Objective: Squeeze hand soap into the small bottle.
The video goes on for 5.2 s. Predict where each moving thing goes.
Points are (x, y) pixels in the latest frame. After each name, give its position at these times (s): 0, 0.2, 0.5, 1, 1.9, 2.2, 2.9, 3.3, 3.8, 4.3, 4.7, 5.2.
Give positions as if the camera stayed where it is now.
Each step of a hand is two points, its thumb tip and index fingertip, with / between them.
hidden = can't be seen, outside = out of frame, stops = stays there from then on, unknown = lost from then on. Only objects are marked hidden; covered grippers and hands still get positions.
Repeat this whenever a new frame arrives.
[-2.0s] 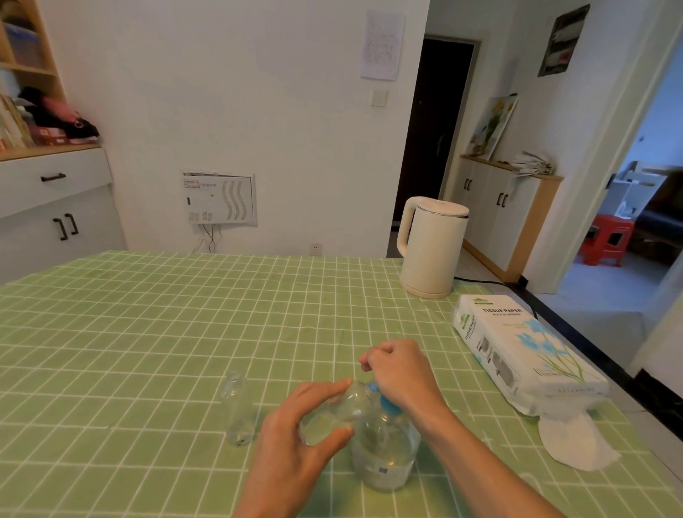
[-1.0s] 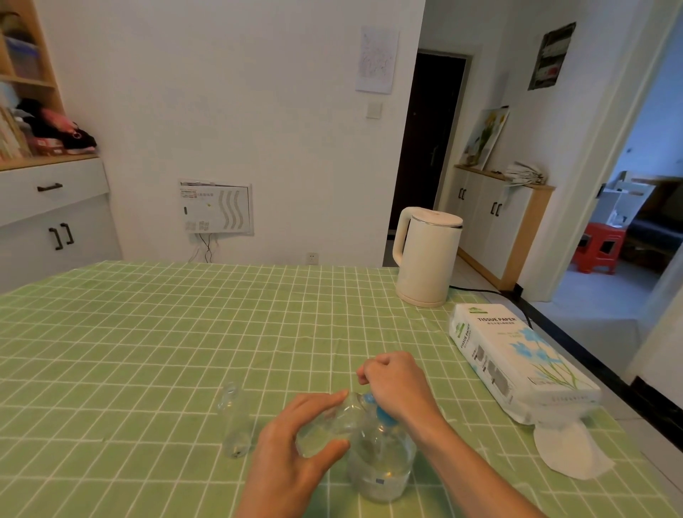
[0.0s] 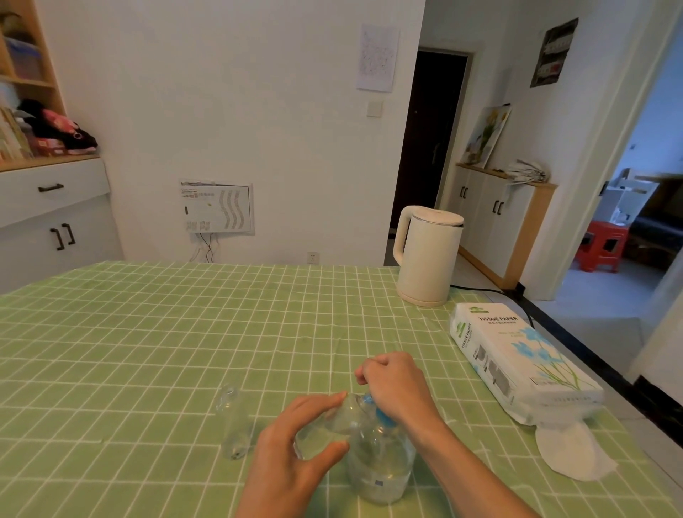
right hand: (367, 369)/(363, 384) (366, 363)/(364, 380) (363, 363)/(361, 378) (365, 367)/(364, 381) (363, 366)/(362, 377) (364, 364)/(363, 375) (362, 358)/(364, 379) (366, 368)/(362, 378) (361, 351)/(348, 353) (367, 367)/(349, 371) (362, 364)/(348, 374) (366, 371)/(357, 380)

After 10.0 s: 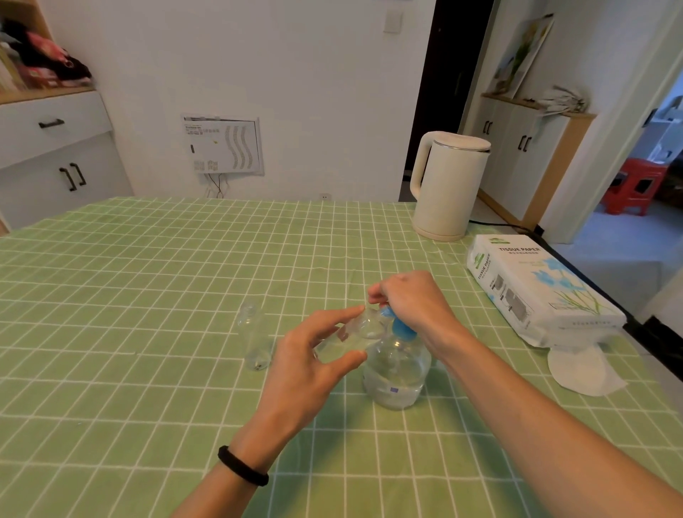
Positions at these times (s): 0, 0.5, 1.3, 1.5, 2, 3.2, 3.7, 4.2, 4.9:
right hand: (380, 294)/(369, 300) (380, 289)/(367, 297) (380, 294)/(368, 301) (379, 287)/(367, 295) (378, 293)/(366, 298) (384, 280)/(364, 284) (386, 289)/(366, 297) (381, 289)/(369, 298) (379, 290)/(375, 298)

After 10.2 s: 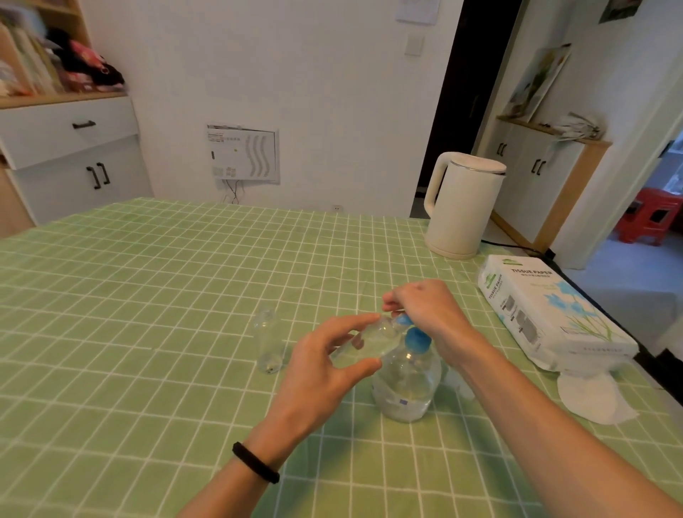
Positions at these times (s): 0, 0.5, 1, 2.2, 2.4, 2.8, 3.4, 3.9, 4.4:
small clear plastic bottle: (363, 344) (363, 351) (358, 348) (365, 351) (367, 353) (370, 350) (356, 339) (330, 327) (332, 309)
left hand: (378, 361)/(375, 313) (376, 365)/(374, 317) (374, 366)/(371, 319) (379, 368)/(377, 322) (378, 366)/(377, 320) (379, 366)/(375, 321) (359, 358)/(356, 315) (327, 346)/(330, 306) (325, 348)/(314, 299)
right hand: (391, 297)/(381, 306) (398, 307)/(389, 315) (404, 302)/(400, 309) (404, 302)/(399, 312) (404, 298)/(399, 313) (405, 303)/(400, 310) (398, 293)/(385, 296) (401, 276)/(382, 287) (402, 283)/(385, 290)

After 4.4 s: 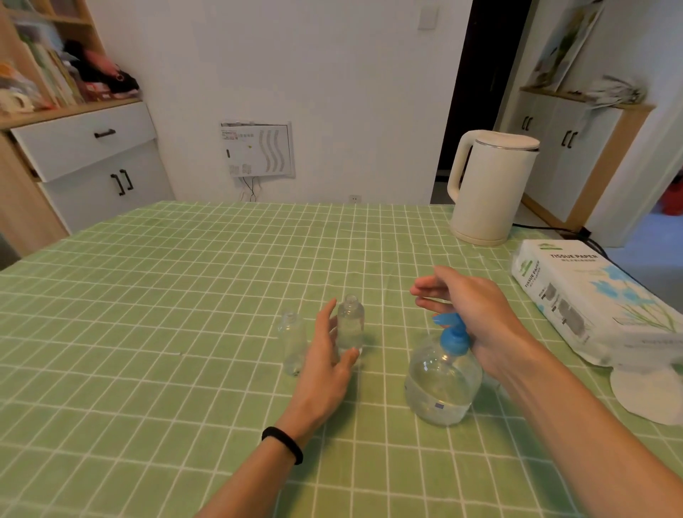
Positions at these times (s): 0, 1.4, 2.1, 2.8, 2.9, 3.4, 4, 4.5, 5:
small clear plastic bottle: (292, 342) (368, 344) (396, 340) (398, 338) (399, 339) (398, 343) stops
left hand: (352, 349)/(337, 298) (385, 356)/(384, 313) (412, 355)/(416, 306) (418, 355)/(415, 309) (419, 355)/(414, 309) (419, 359)/(417, 310) stops
right hand: (431, 278)/(413, 286) (443, 260)/(421, 289) (432, 295)/(421, 311) (431, 294)/(429, 304) (432, 298)/(430, 305) (432, 301)/(428, 307) (428, 303)/(426, 312) (422, 296)/(410, 307) (427, 288)/(407, 294)

